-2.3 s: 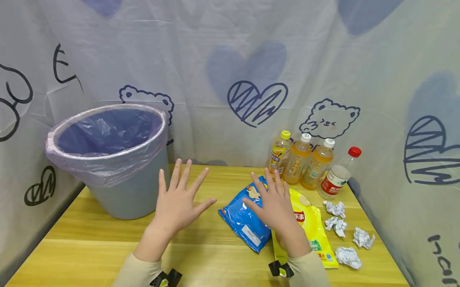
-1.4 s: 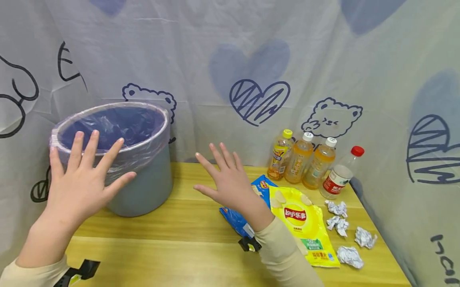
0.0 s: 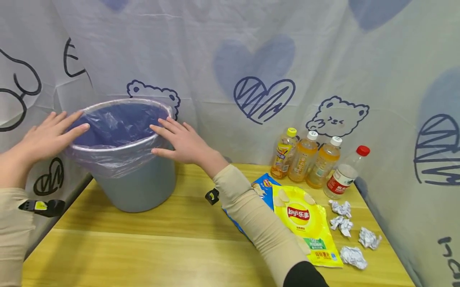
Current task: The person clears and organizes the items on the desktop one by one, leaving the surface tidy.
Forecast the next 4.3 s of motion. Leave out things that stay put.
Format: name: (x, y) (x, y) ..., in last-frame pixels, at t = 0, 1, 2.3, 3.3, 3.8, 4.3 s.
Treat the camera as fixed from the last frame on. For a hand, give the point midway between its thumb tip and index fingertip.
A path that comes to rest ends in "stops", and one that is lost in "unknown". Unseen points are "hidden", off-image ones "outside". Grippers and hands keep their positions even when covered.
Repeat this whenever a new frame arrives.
gray trash bin with plastic liner: (125, 155) (139, 155) (180, 161) (195, 163) stops
left hand: (90, 119) (111, 121) (152, 126) unknown
right hand: (154, 139) (167, 144) (207, 153) (221, 158) (233, 163) (267, 180)

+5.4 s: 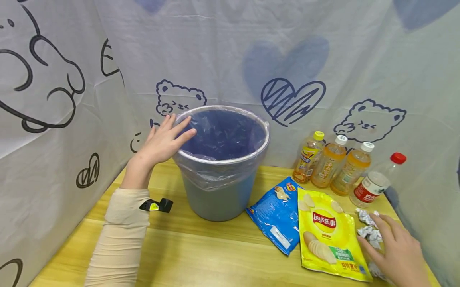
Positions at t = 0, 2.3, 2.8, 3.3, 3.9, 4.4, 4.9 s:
crumpled white paper ball: (377, 270) hidden hidden hidden (370, 262) (369, 254) (360, 234)

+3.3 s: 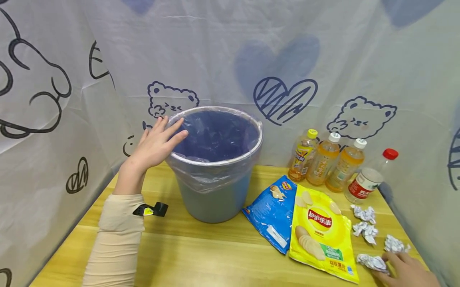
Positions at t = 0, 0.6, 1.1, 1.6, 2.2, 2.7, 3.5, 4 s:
crumpled white paper ball: hidden (365, 259) (364, 250) (355, 231) (342, 208) (331, 189) (306, 166) (283, 148)

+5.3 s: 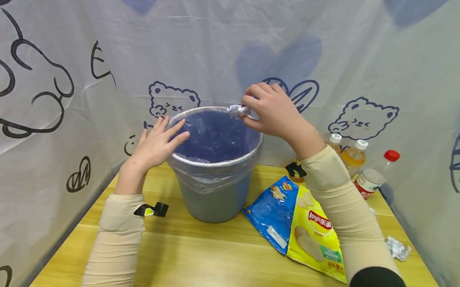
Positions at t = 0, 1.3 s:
crumpled white paper ball: (239, 111) (228, 142)
right hand: (242, 112) (222, 118)

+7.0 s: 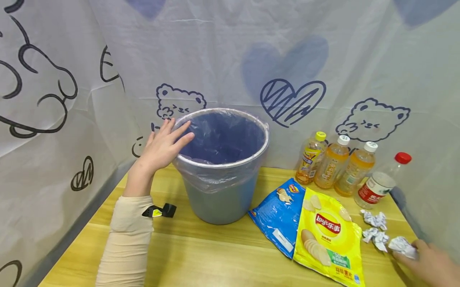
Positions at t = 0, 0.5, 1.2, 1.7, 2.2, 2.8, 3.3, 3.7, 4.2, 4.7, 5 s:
crumpled white paper ball: (403, 247) (402, 234) (378, 212) (362, 198) (345, 188) (325, 173) (305, 164) (295, 153) (284, 139) (272, 129) (262, 125)
right hand: (396, 250) (395, 236) (371, 215) (355, 204) (339, 191) (320, 175) (302, 165) (293, 154) (282, 142) (271, 134) (260, 130)

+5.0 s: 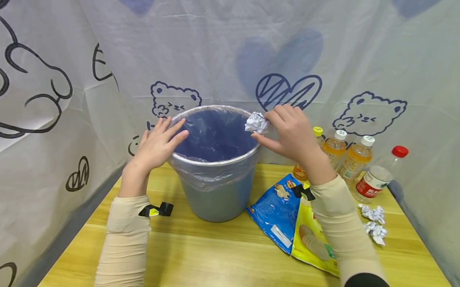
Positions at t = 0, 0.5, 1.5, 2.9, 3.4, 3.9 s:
crumpled white paper ball: (257, 124) (244, 116) hidden hidden hidden hidden
right hand: (256, 128) (243, 122) (239, 119) (277, 146) (299, 162) (326, 177)

